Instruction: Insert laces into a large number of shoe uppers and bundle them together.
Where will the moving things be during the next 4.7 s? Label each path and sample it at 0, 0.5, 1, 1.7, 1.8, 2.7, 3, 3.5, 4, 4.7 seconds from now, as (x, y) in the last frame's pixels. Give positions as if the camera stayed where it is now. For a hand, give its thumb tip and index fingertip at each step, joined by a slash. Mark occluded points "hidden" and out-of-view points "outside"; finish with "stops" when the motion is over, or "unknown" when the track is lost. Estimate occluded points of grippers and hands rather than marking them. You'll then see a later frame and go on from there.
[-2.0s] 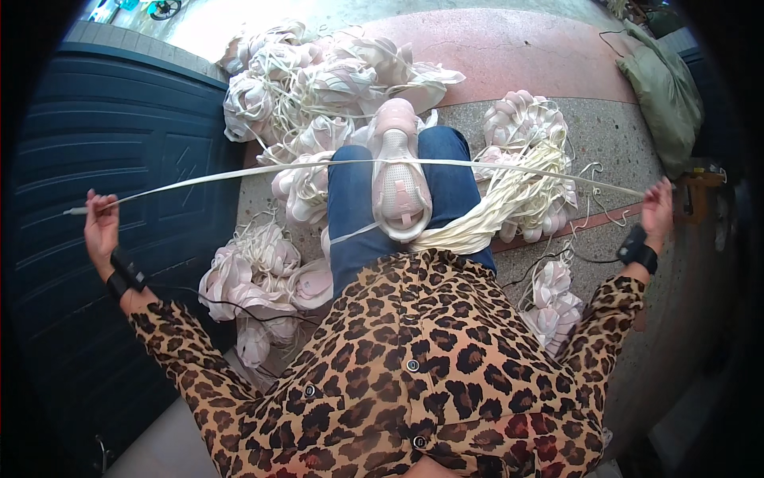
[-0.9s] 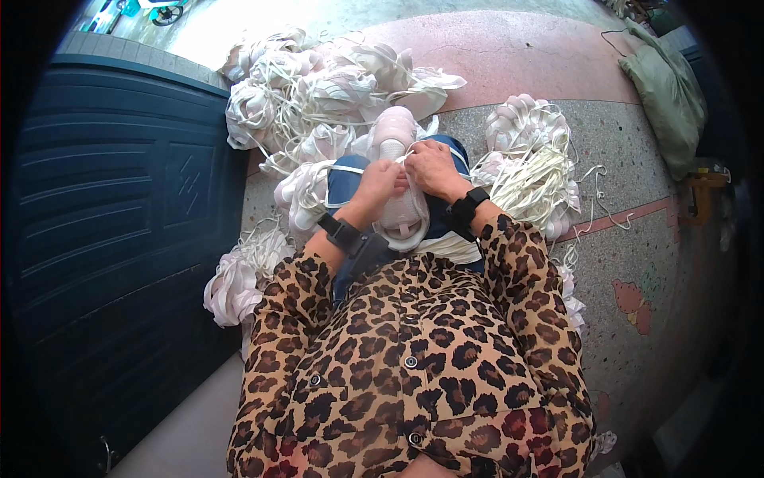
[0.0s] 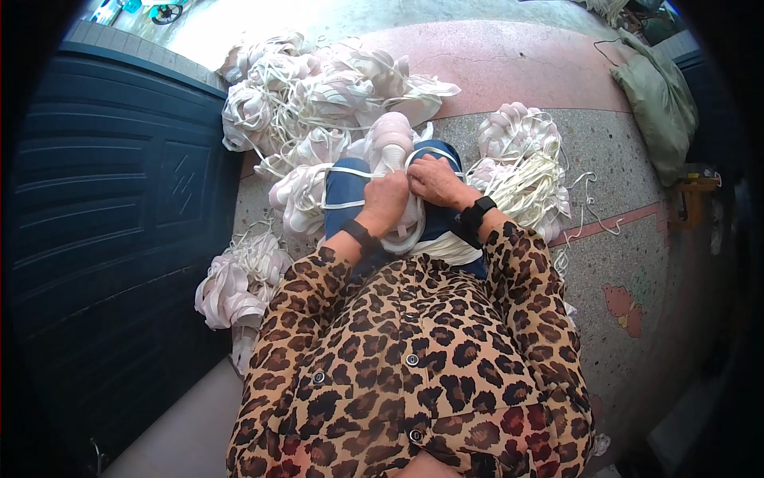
left hand: (404, 185)/(396, 187) (380, 193)/(378, 207) (359, 188)/(356, 175) (399, 153)/(402, 150) (394, 155)/(395, 148) (372, 180)/(371, 181) (377, 174)/(372, 176) (381, 177)/(374, 179) (379, 190)/(382, 182) (406, 222)/(411, 213)
right hand: (413, 184)/(413, 182) (397, 200)/(396, 191) (649, 219)/(644, 232) (437, 233)/(441, 238) (455, 208)/(455, 219) (391, 172)/(398, 170) (390, 171)/(399, 170) (398, 171)/(397, 181) (384, 187)/(394, 188) (435, 230)/(438, 237)

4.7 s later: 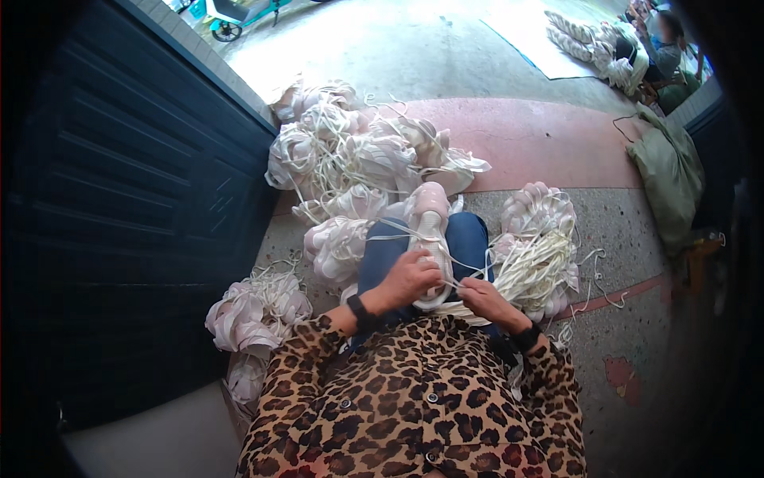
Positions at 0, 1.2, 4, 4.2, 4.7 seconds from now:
flat white shoelace: (427, 239) (428, 239) hidden (438, 245) (457, 266)
left hand: (434, 283)/(440, 276) (425, 247)/(427, 246) (411, 237)/(419, 225) (419, 241)/(426, 228) (435, 235)/(446, 223)
right hand: (458, 294)/(459, 300) (430, 240)/(421, 239) unknown

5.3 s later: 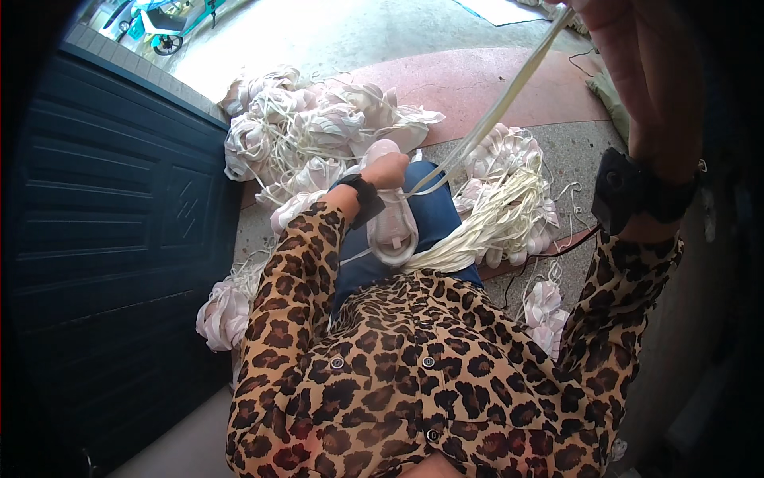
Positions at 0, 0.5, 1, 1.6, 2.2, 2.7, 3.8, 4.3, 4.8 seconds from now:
flat white shoelace: (405, 195) (391, 190) (384, 169) (387, 191) (391, 194) (385, 199) (396, 196) (395, 198) (392, 203)
left hand: (398, 178)/(403, 173) (401, 178)/(405, 173) (406, 200)/(412, 177) (172, 216)/(177, 216) (366, 208)/(368, 209) (368, 208)/(366, 213) (374, 217)/(371, 213) (376, 199)/(372, 200) (385, 199)/(380, 198)

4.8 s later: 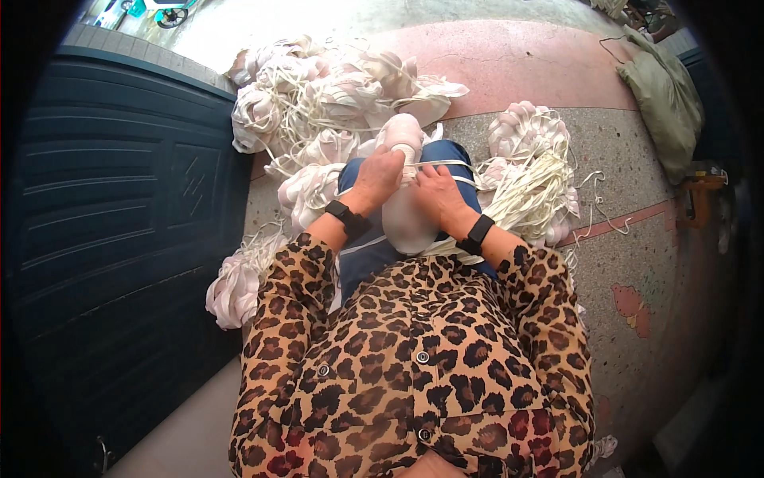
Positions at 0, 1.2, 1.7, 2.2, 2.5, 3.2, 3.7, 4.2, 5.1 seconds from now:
flat white shoelace: (408, 174) (395, 179) (403, 181) (413, 179) (406, 184) (411, 181) (403, 183) (407, 183) (423, 188)
left hand: (401, 170)/(396, 169) (382, 182)/(381, 166) (375, 171)/(377, 158) (425, 199)/(432, 191) (296, 148)/(310, 164) (314, 180)/(318, 171) (381, 197)/(379, 199) (390, 197)/(382, 197) (416, 190)/(416, 183)
right hand: (420, 196)/(420, 191) (398, 196)/(401, 196) (431, 168)/(436, 180) unknown

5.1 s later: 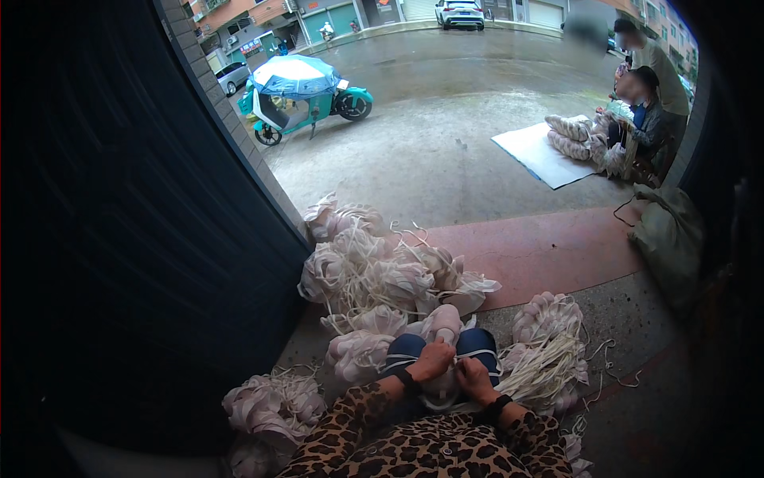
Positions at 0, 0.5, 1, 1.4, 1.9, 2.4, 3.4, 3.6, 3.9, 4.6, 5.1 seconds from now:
flat white shoelace: (454, 358) (452, 342) (478, 362) (457, 352) (442, 355) (437, 351) (459, 353) (455, 350) (448, 348) (434, 350) (435, 352)
left hand: (448, 360)/(449, 354) (451, 345)/(449, 343) (453, 354)/(455, 349) (420, 355)/(426, 347) (427, 358)/(432, 345) (414, 352)/(418, 342) (426, 357)/(426, 358) (425, 355)/(424, 356) (425, 356)/(423, 357) (366, 320)/(371, 323) (424, 367)/(422, 366)
right hand: (458, 372)/(457, 369) (451, 375)/(449, 372) (605, 333)/(607, 324) (564, 306)/(562, 309) (443, 382)/(448, 382) (423, 365)/(423, 365) (634, 323)/(624, 341) (622, 314)/(614, 328) (618, 314)/(610, 326) (446, 370)/(453, 373) (452, 370)/(457, 377)

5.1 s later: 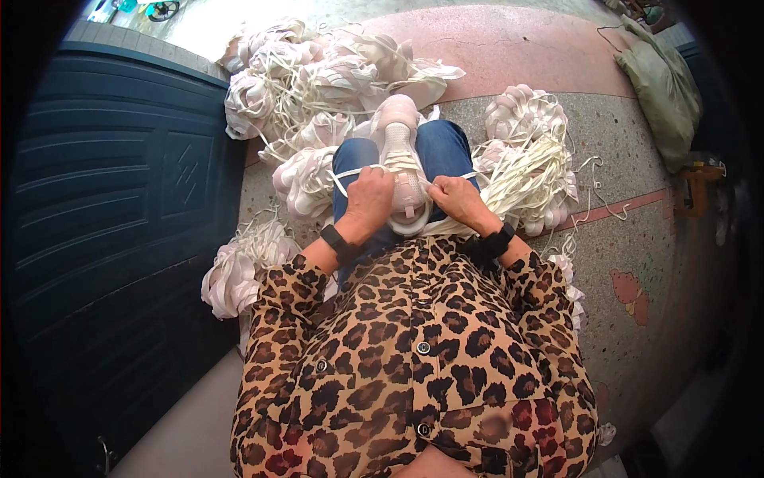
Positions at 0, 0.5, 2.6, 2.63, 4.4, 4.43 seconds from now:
left hand: (391, 189)/(387, 188) (399, 184)/(400, 180) (265, 57)/(277, 56) (271, 57)/(281, 56) (217, 238)/(213, 239) (220, 243)/(217, 244)
right hand: (431, 187)/(439, 195) (419, 186)/(415, 157) (412, 176)/(415, 175) (411, 176)/(414, 175) (524, 98)/(517, 82) (552, 93)/(548, 80)

